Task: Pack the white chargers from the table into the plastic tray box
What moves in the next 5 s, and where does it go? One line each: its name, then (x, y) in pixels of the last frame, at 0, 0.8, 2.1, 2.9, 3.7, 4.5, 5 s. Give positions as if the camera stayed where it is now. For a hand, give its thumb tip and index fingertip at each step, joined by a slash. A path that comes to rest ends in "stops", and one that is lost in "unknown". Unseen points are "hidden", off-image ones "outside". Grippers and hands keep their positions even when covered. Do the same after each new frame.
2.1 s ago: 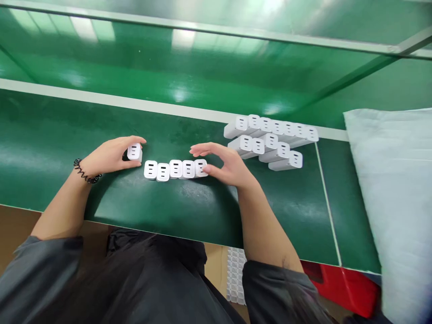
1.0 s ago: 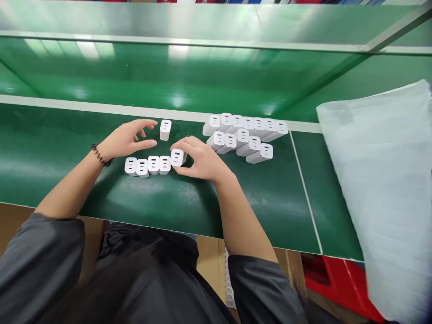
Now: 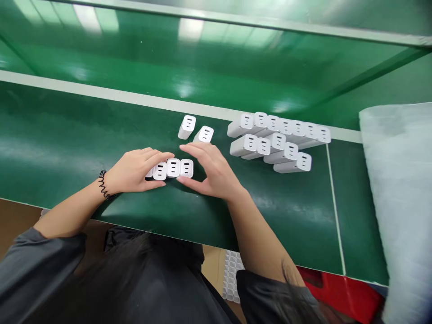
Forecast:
white charger: (173, 167) (225, 140) (205, 138) stops
white charger: (187, 168) (187, 168) (174, 172) (178, 172) (175, 174) (181, 171) (180, 171)
left hand: (166, 182)/(172, 158) (159, 183)/(166, 156) (159, 183)/(162, 165) (162, 175)/(165, 156) (150, 190)/(166, 149) (162, 174)/(166, 153) (162, 173)/(166, 152)
right hand: (180, 174)/(179, 144) (218, 144)/(230, 118) (169, 184)/(164, 159) (171, 178)/(169, 161) (166, 186)/(164, 166) (170, 176)/(170, 156) (170, 176)/(168, 160)

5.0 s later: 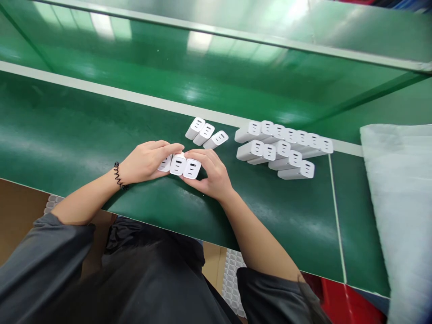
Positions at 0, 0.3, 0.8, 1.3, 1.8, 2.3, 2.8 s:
pair of white chargers: (171, 164) (171, 164) (172, 164) (171, 164) (172, 167) (169, 163) (180, 166)
left hand: (175, 169)/(182, 150) (176, 170)/(182, 149) (177, 180)/(182, 144) (176, 179)/(182, 144) (177, 177)/(187, 143) (172, 175)/(182, 146) (189, 179)/(187, 156)
right hand: (182, 173)/(182, 157) (182, 174)/(183, 157) (181, 175)/(184, 161) (180, 175)/(184, 161) (181, 175)/(184, 161) (175, 178)/(177, 157) (193, 181)/(187, 146)

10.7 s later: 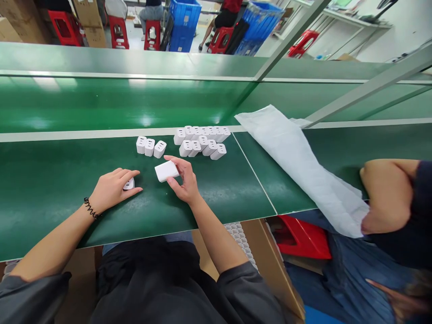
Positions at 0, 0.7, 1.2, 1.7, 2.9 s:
white charger: (167, 171) (172, 169) (172, 169) (171, 169) (149, 191)
left hand: (141, 188)/(139, 174) (141, 188)/(138, 174) (141, 190)/(139, 172) (131, 175)/(129, 164) (138, 188)/(132, 172)
right hand: (168, 178)/(171, 161) (174, 176)/(175, 159) (174, 175)/(176, 160) (172, 175)/(175, 160) (152, 192)/(143, 178)

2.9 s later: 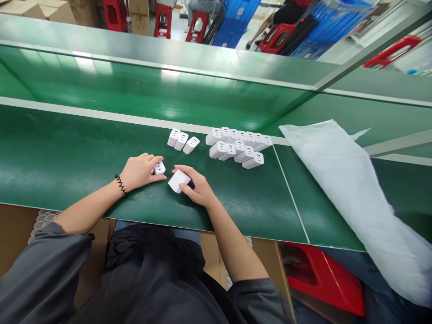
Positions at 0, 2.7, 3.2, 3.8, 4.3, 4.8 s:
white charger: (179, 181) (272, 164) stops
pair of white chargers: (157, 168) (153, 167) (153, 167) (151, 171) (150, 174) (152, 175)

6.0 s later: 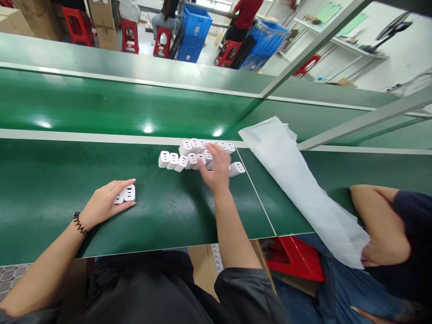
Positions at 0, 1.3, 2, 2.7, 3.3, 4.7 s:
white charger: (164, 159) (169, 159) (160, 160) (164, 158) (165, 156) (47, 152)
white charger: (173, 161) (172, 159) (167, 159) (170, 158) (169, 157) (63, 152)
white charger: (182, 163) (177, 160) (177, 159) (179, 160) (178, 158) (74, 151)
group of white chargers: (200, 161) (199, 161) (199, 162) (196, 167) (195, 167) (152, 157)
left hand: (134, 201)/(134, 181) (180, 166)/(176, 153) (163, 170)/(161, 150) (171, 169)/(171, 149) (173, 166)/(171, 150) (64, 158)/(54, 137)
right hand: (198, 159)/(204, 145) (225, 155)/(217, 149) (213, 171)/(213, 152) (198, 176)/(197, 160) (196, 175)/(195, 159) (150, 163)/(147, 147)

